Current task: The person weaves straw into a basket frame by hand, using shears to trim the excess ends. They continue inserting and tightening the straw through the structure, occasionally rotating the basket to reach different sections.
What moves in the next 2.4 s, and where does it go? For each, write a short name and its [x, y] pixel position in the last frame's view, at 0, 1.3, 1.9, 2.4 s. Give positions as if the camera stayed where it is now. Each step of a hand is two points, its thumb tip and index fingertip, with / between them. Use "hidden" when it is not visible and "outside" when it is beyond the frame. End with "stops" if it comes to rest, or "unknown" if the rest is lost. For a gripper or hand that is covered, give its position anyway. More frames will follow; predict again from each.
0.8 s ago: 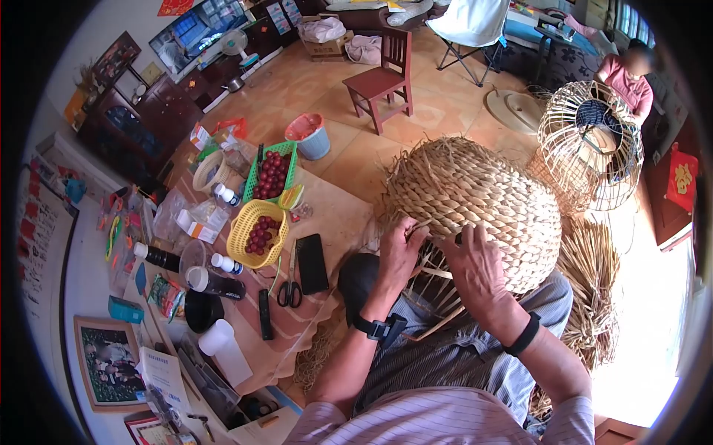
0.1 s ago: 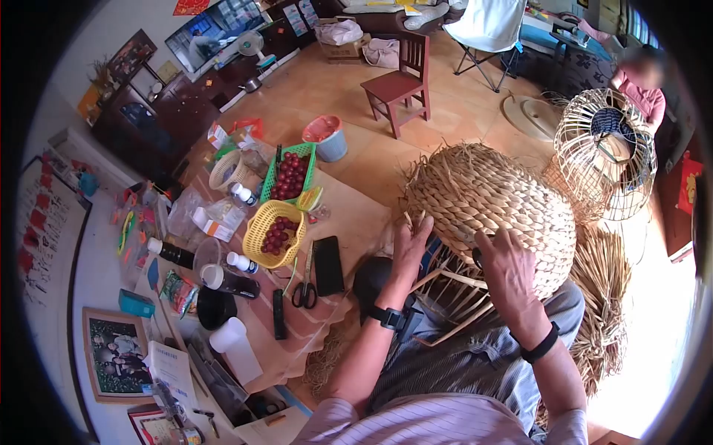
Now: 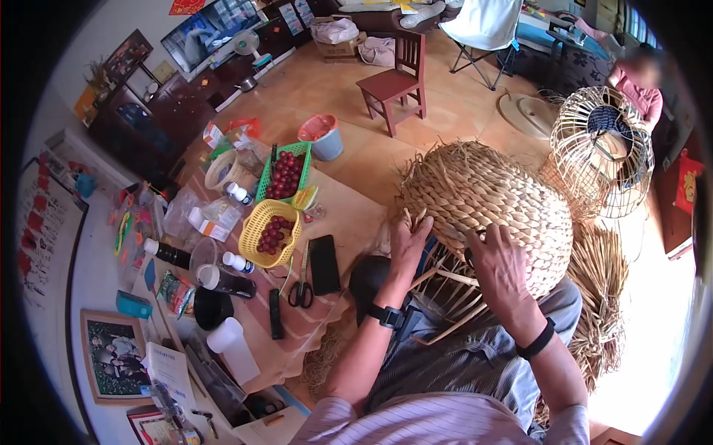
black-handled shears: [468, 251] [501, 272] [492, 278] [489, 266]
left hand: [429, 216]/[430, 217] [424, 220]/[422, 213] [455, 254]/[451, 249] [452, 251]/[455, 248]
right hand: [478, 252]/[476, 238] [503, 286]/[505, 268] [502, 286]/[499, 264] [490, 282]/[489, 265]

